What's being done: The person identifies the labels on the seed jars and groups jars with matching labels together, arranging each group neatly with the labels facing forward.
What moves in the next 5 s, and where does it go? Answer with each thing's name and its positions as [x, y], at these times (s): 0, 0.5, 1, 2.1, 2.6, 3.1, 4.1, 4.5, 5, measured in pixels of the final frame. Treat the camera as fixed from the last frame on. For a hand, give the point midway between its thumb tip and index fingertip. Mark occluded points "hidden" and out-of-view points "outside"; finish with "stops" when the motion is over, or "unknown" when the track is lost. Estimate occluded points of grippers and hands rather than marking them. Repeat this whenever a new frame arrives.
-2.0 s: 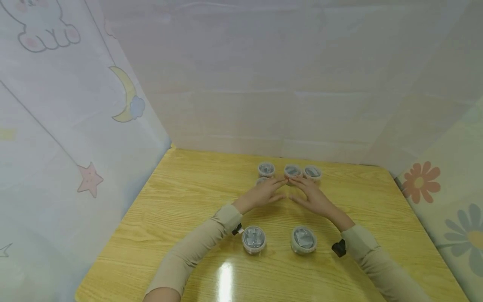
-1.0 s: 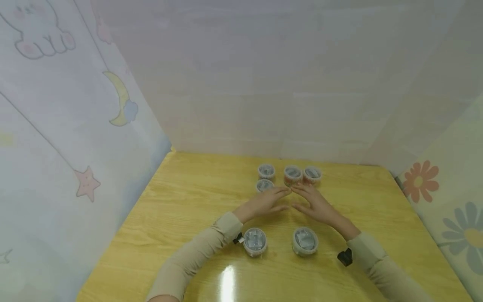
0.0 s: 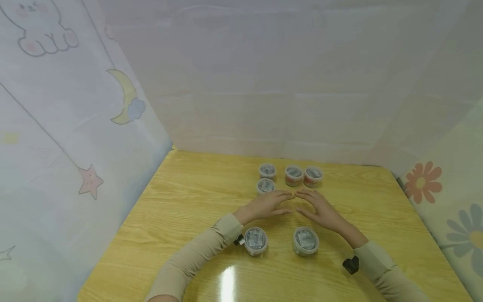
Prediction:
clear seed jar with teal label: [306, 242] [306, 242] [306, 242] [306, 242] [306, 242] [306, 242] [304, 240] [302, 234] [299, 228]
left hand: [299, 205] [300, 210] [301, 215] [303, 228] [304, 231] [305, 233] [304, 236] [302, 231] [300, 225]
right hand: [302, 203] [303, 205] [306, 208] [309, 222] [310, 231] [312, 234] [310, 238] [308, 233] [305, 226]

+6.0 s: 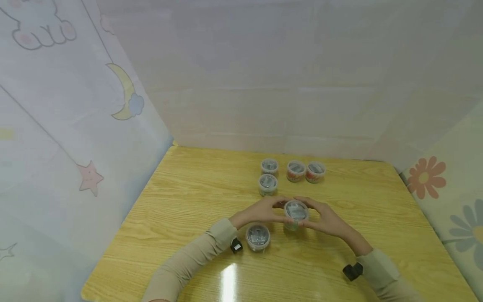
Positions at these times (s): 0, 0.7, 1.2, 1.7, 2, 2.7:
clear seed jar with teal label: [296, 215] [295, 209] [294, 206] [293, 201] [293, 200] [292, 197]
left hand: [298, 212] [297, 208] [297, 205] [294, 199] stops
right hand: [302, 211] [303, 204] [304, 200] [303, 199] [304, 197] [303, 195]

